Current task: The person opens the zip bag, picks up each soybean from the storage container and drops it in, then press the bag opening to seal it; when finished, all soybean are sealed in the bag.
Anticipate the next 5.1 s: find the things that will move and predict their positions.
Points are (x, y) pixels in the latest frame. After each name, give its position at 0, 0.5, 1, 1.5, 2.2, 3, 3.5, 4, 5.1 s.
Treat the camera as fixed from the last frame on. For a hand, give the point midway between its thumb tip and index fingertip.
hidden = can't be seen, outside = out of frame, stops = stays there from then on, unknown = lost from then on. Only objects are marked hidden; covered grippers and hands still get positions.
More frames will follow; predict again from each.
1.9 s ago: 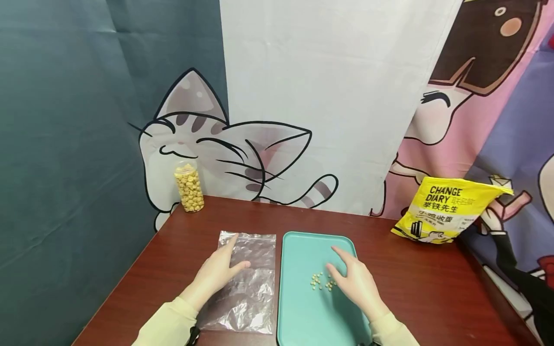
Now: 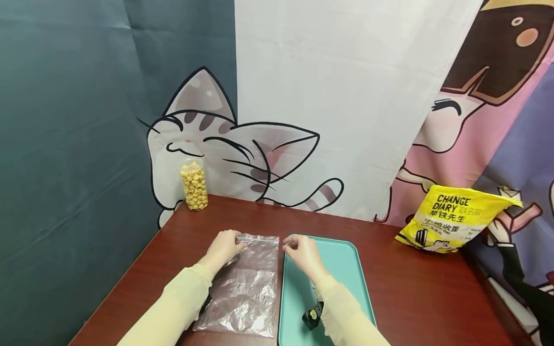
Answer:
clear plastic zip bag: (243, 284) (243, 284) (243, 284) (245, 283) (243, 287) (231, 292) (229, 293) (234, 288) (232, 280)
left hand: (242, 242) (242, 242) (244, 234) (244, 237) (244, 239) (249, 242) (267, 252) (273, 261) (275, 266)
right hand: (283, 247) (276, 248) (274, 241) (267, 245) (270, 247) (270, 245) (268, 259) (275, 272) (275, 273)

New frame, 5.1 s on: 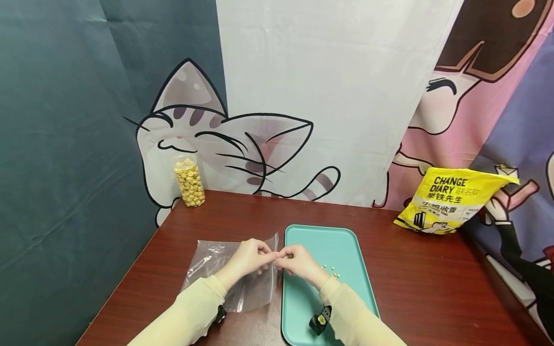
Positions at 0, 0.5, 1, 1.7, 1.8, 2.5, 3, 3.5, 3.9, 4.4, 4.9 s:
clear plastic zip bag: (232, 275) (234, 276) (236, 276) (236, 278) (236, 278) (234, 279) (234, 278) (242, 276) (248, 266) (251, 269) (253, 272)
left hand: (274, 259) (275, 264) (276, 262) (276, 264) (275, 265) (273, 270) (273, 272) (270, 271) (260, 266) (249, 263) (245, 262)
right hand: (275, 266) (274, 270) (276, 265) (275, 270) (275, 270) (281, 274) (284, 275) (292, 275) (300, 276) (303, 277) (305, 277)

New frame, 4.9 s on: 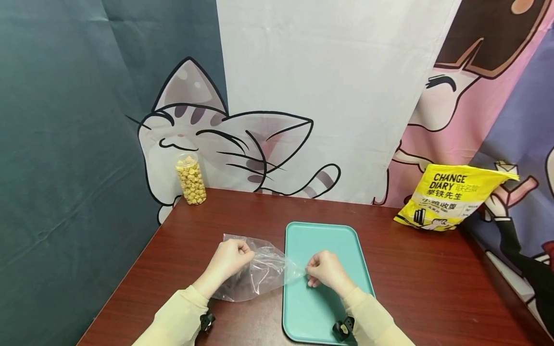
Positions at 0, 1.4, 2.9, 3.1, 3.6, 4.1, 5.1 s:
clear plastic zip bag: (255, 268) (248, 272) (242, 273) (242, 275) (251, 275) stops
soybean: hidden hidden (338, 271) (337, 270) (314, 265) (301, 265) hidden
left hand: (246, 258) (260, 261) (256, 262) (258, 265) (268, 265) (271, 265) (265, 263)
right hand: (306, 274) (328, 268) (341, 274) (340, 272) (314, 267) (300, 270) (333, 269)

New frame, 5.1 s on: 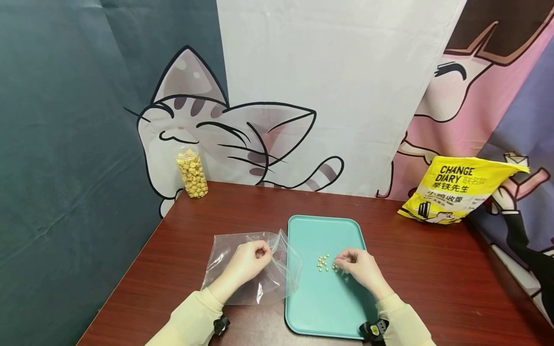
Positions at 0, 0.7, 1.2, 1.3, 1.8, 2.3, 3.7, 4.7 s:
soybean: (336, 265) (336, 265) (337, 265) (336, 264) (317, 260) (301, 261) hidden hidden
right hand: (336, 264) (340, 267) (339, 267) (338, 266) (318, 264) (301, 265) (340, 262) (336, 260)

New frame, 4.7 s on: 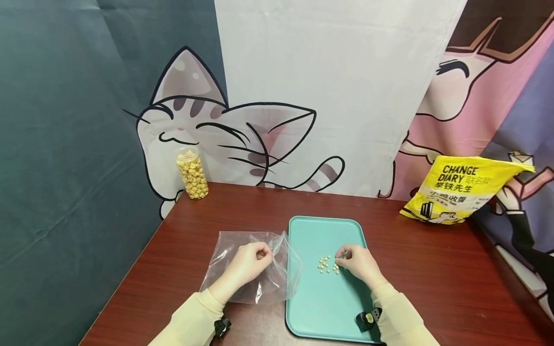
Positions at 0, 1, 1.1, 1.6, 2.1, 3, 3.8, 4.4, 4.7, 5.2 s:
soybean: (336, 259) (304, 264) (301, 265) hidden hidden hidden hidden hidden hidden hidden
soybean: (337, 272) (337, 272) (337, 272) (337, 272) (337, 272) (337, 272) (337, 271) (331, 264) (313, 264) (304, 267)
right hand: (337, 261) (304, 267) (301, 268) (303, 266) (324, 263) (339, 270) (338, 271) (333, 266) (314, 267) (305, 270)

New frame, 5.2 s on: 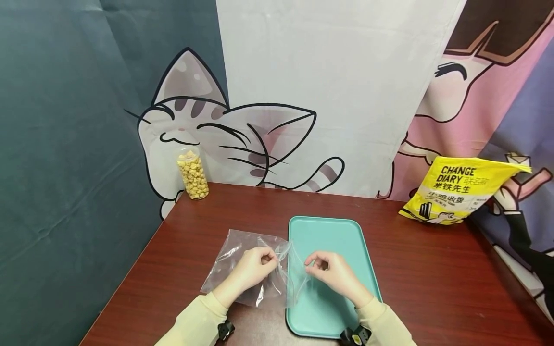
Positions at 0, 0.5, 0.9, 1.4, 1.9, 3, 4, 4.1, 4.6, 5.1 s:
soybean: (334, 269) (334, 269) (334, 269) (334, 269) (336, 270) (301, 269) hidden hidden hidden hidden
right hand: (305, 269) (320, 267) (334, 266) (338, 274) (339, 273) (301, 273) (317, 265) (320, 264) (334, 267) (335, 271)

